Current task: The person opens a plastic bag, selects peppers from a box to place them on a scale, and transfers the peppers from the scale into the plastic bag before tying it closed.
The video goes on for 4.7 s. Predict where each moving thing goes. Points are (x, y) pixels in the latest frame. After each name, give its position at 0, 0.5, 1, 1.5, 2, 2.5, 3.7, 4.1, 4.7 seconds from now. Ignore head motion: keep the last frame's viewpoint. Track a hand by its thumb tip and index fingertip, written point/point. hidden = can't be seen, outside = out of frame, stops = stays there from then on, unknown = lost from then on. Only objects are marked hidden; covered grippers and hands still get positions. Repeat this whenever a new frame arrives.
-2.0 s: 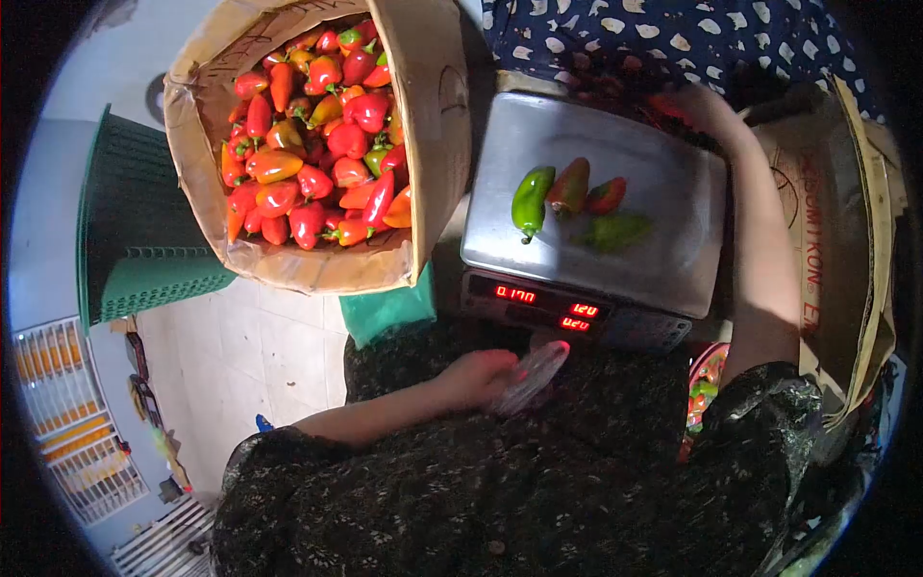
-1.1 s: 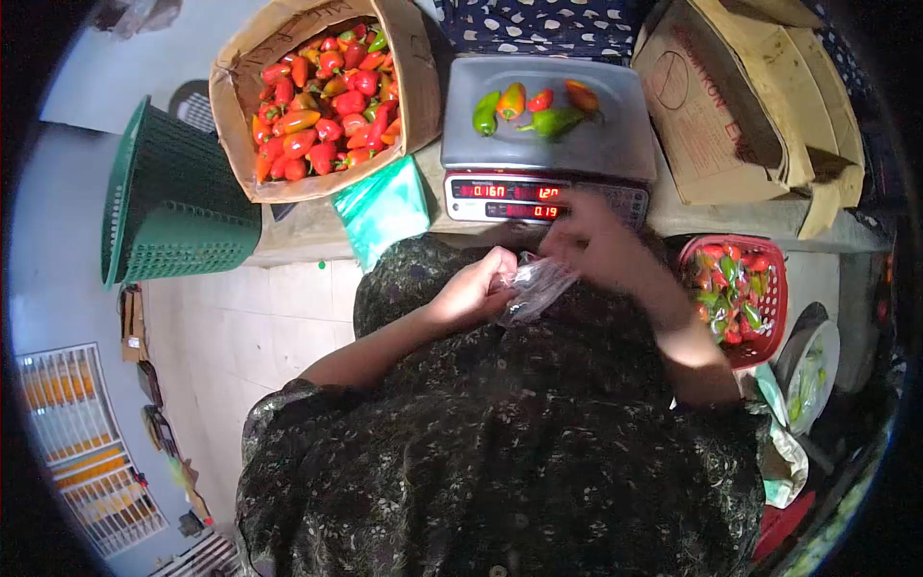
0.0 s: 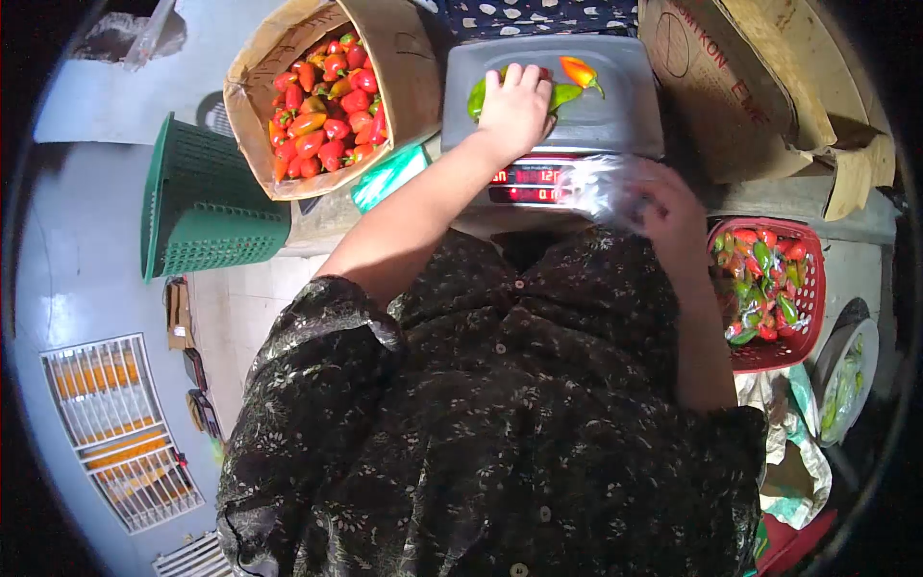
clear plastic bag: (606, 190) (509, 277) (566, 234) (616, 194) (672, 144) (694, 165) (539, 256) stops
yellow-orange pepper: (578, 71) (609, 74) (641, 80) hidden hidden hidden (372, 93) stops
tapered orange-red pepper: hidden hidden hidden hidden hidden hidden (369, 133) (369, 133) (349, 120)
left hand: (548, 117)/(548, 85) (595, 91)/(600, 73) (618, 94)/(615, 82) (640, 111)/(650, 82) (540, 288)/(563, 277) (525, 284)/(543, 261) (289, 113)/(274, 108) (310, 98)/(292, 87) (375, 139)/(371, 122)
right hand: (655, 203)/(639, 183) (529, 277)/(518, 273) (523, 268)/(522, 270) (646, 211)/(644, 197) (677, 151)/(680, 120) (710, 177)/(711, 174) (541, 259)/(540, 251) stops

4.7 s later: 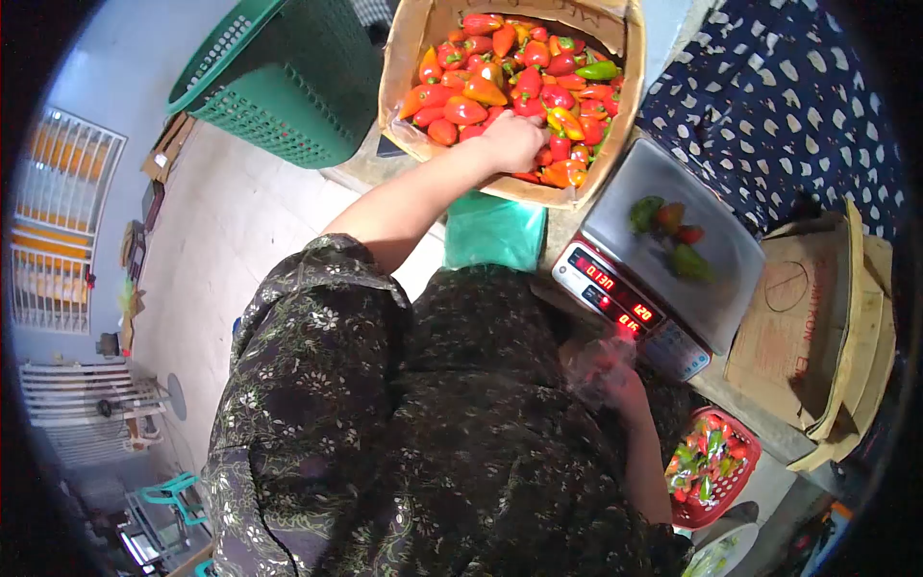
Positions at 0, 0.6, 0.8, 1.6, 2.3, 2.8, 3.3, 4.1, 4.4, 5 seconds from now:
clear plastic bag: (598, 369) (598, 374) (595, 372) (590, 364) (598, 362) (591, 361) stops
tapered orange-red pepper: (545, 139) (568, 121) (681, 219) (723, 271) (716, 260) stops
left hand: (533, 164)/(540, 144) (560, 129)/(569, 94) (683, 238)/(681, 216) (740, 282)/(739, 272) (562, 350)/(589, 341) (689, 298)/(709, 282) (720, 327)/(744, 313) (521, 93)/(491, 70) (603, 140)/(607, 123) (466, 115)/(437, 88)
right hand: (600, 378)/(596, 359) (597, 378)/(592, 367) (595, 383)/(588, 368) (596, 380)/(594, 369) (618, 386)/(617, 362) (613, 383)/(607, 369) stops

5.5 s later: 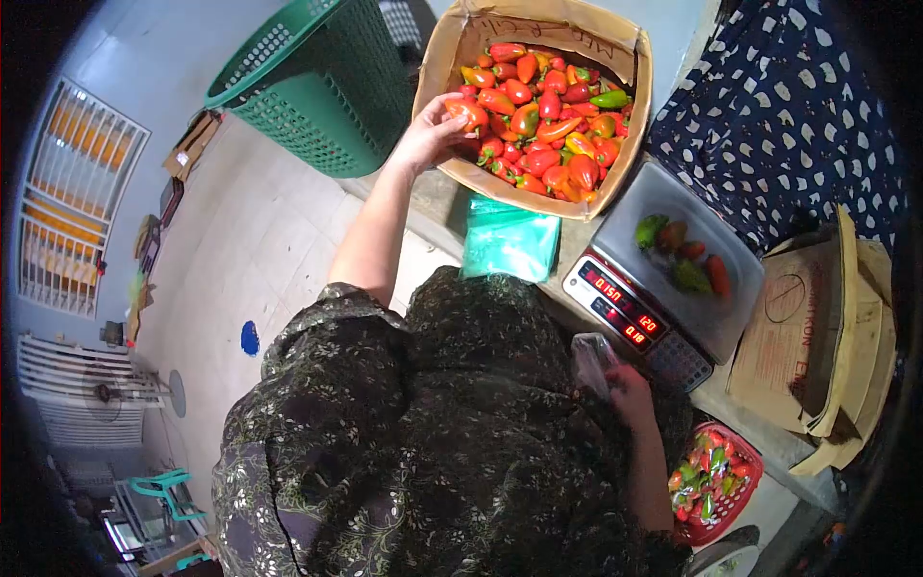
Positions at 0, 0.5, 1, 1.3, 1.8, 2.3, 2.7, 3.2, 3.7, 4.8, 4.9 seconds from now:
clear plastic bag: (593, 365) (594, 364) (592, 366) (591, 366) (594, 363) (597, 363) (594, 364) (592, 363) (593, 362) (639, 347) (640, 345)
tapered orange-red pepper: (718, 276) (718, 276) (718, 276) (718, 276) (718, 276) (718, 276) (720, 283) (734, 223) (517, 87) (565, 168) (565, 168)
plump orange-red pepper: (464, 114) (446, 111) (497, 147) hidden hidden hidden hidden hidden hidden hidden hidden
large red pepper: hidden hidden hidden hidden (570, 75) (698, 291) (709, 298) stops
left hand: (469, 118)/(466, 96) (438, 95)/(449, 95) (503, 101)/(512, 105) (584, 98)/(603, 81) (568, 70)/(555, 61) (695, 310)/(709, 293) (723, 300)/(730, 292) (744, 243)/(747, 223) (523, 102)/(516, 90) (684, 284)/(699, 263) (684, 282)/(699, 263)
right hand: (616, 392)/(610, 377) (616, 393)/(609, 376) (615, 394)/(609, 376) (608, 395)/(607, 378) (611, 392)/(605, 375) (612, 393)/(607, 378) (611, 392)/(604, 378) (606, 389)/(601, 376) (604, 391)/(599, 375) (649, 381)/(651, 366) (649, 379)/(651, 366)

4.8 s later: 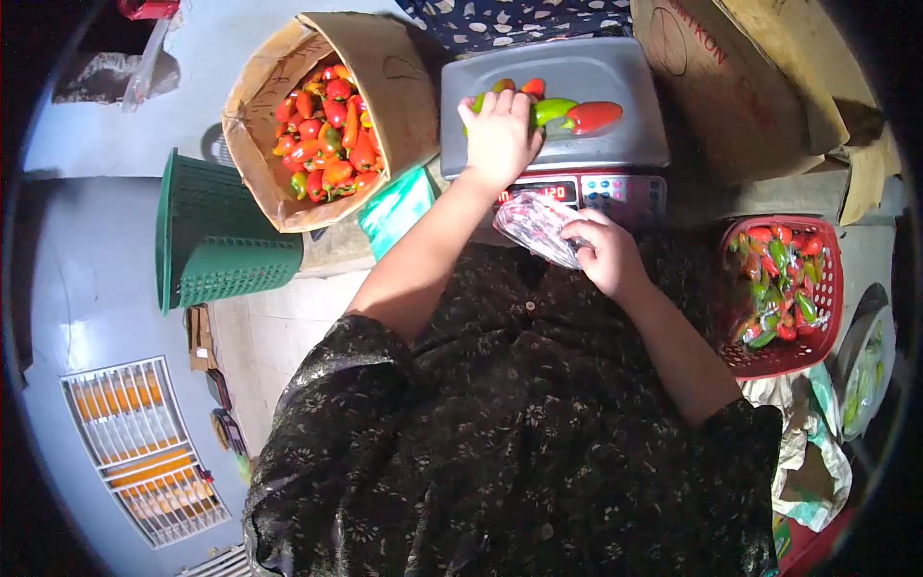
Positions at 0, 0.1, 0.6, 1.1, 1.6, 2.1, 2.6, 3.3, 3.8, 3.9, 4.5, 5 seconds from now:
clear plastic bag: (539, 226) (540, 225) (547, 230) (516, 247) (531, 264) (543, 243) (562, 233) (598, 195) (560, 225) (547, 241) (533, 258) (515, 243)
curved green pepper: (477, 104) (477, 104) (477, 104) (477, 104) (475, 110) (482, 168) hidden hidden hidden hidden hidden hidden
orange-green pepper: (503, 87) (503, 87) (503, 87) (503, 87) (503, 87) (503, 87) (503, 87) (503, 87) (503, 87) (503, 87) (504, 90) (464, 294)
long green pepper: (551, 111) (540, 111) (547, 149) (553, 195) (558, 248) (565, 241) (572, 239) (600, 210) hidden hidden hidden hidden
large red pepper: (593, 117) (593, 117) (593, 117) (593, 117) (593, 117) (593, 117) (593, 117) (541, 193) (550, 212) (553, 218) (564, 244) (531, 242)
left hand: (538, 132)/(527, 102) (528, 132)/(518, 104) (561, 250)/(573, 217) (547, 257)/(541, 244) (492, 149)/(482, 116) (462, 205)/(464, 181) (515, 195)/(533, 192) (520, 210)/(526, 171) (577, 242)/(587, 213) (567, 256)/(580, 232) (519, 101)/(491, 81) (460, 311)/(479, 280)
right hand: (583, 248)/(569, 233) (583, 247)/(570, 233) (541, 277)/(518, 246) (561, 274)/(539, 246) (585, 250)/(562, 214) (590, 251)/(575, 199) (601, 254)/(582, 184) (617, 213)/(603, 141) (507, 327)/(480, 259) (510, 322)/(483, 255) (525, 320)/(489, 253) (489, 316)/(469, 236)

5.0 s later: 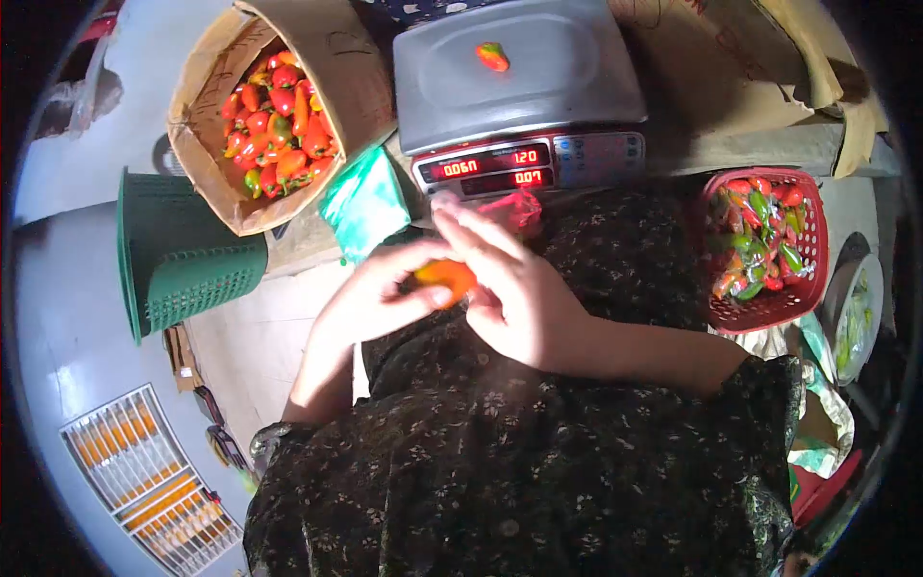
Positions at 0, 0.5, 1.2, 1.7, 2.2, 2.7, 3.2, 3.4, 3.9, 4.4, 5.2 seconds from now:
clear plastic bag: (498, 216) (495, 213) (540, 224) (531, 219) (585, 347) (514, 329) (525, 309) (538, 330) (382, 424) (515, 475) (466, 430)
orange-green pepper: (444, 278) (538, 178) hidden hidden hidden hidden hidden hidden hidden hidden hidden
left hand: (443, 299)/(459, 261) (520, 192)/(528, 151) (482, 66)/(489, 55) (544, 209)/(557, 185) (541, 316)/(583, 281) (554, 302)/(558, 282) (561, 287)/(568, 273) (549, 310)/(569, 297) (455, 384)/(421, 298) (497, 410)/(508, 392) (566, 548)/(617, 414)
right hand: (477, 301)/(445, 213) (469, 334)/(412, 271) (607, 256)/(556, 173) (520, 238)/(475, 148) (332, 415)/(236, 307) (436, 433)/(403, 397) (453, 414)/(425, 387) (451, 416)/(422, 392) (286, 540)/(255, 511) (449, 505)/(438, 450) (444, 388)/(453, 362)

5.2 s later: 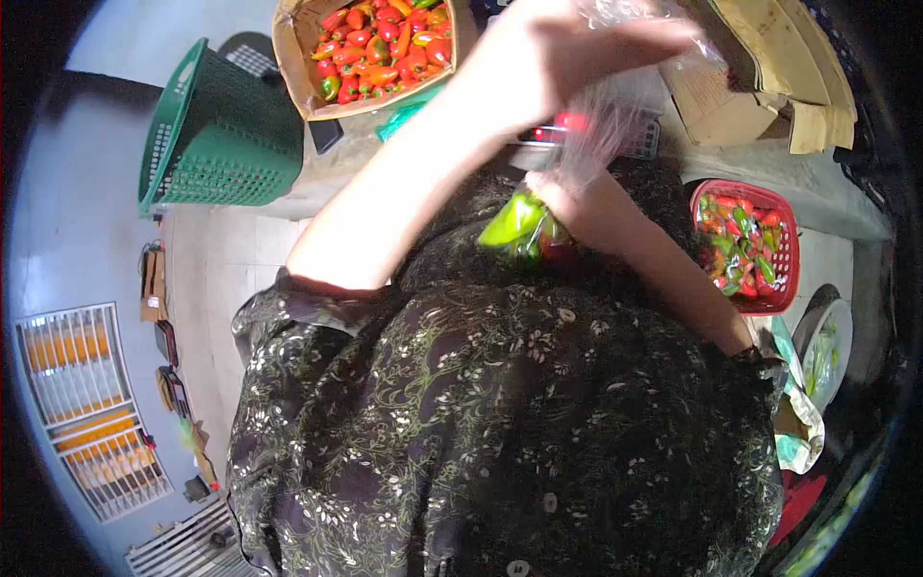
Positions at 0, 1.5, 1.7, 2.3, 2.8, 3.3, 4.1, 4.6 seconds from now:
clear plastic bag: (570, 173) (668, 278) (601, 221) (586, 176) (609, 190) (579, 182) (505, 199) (410, 177)
left hand: (676, 78)/(670, 50) (612, 228)/(614, 224) (664, 188)/(667, 174) (561, 189)/(576, 138) (534, 171)/(572, 151) (539, 202)/(543, 126) (426, 84)/(439, 111) (518, 254)/(530, 222)
right hand: (530, 187)/(532, 182) (553, 273)/(523, 252) (550, 213)/(511, 232) (625, 121)/(572, 101) (631, 110)/(577, 103) (623, 117)/(571, 105) (552, 231)/(535, 247) (535, 259)/(521, 254)

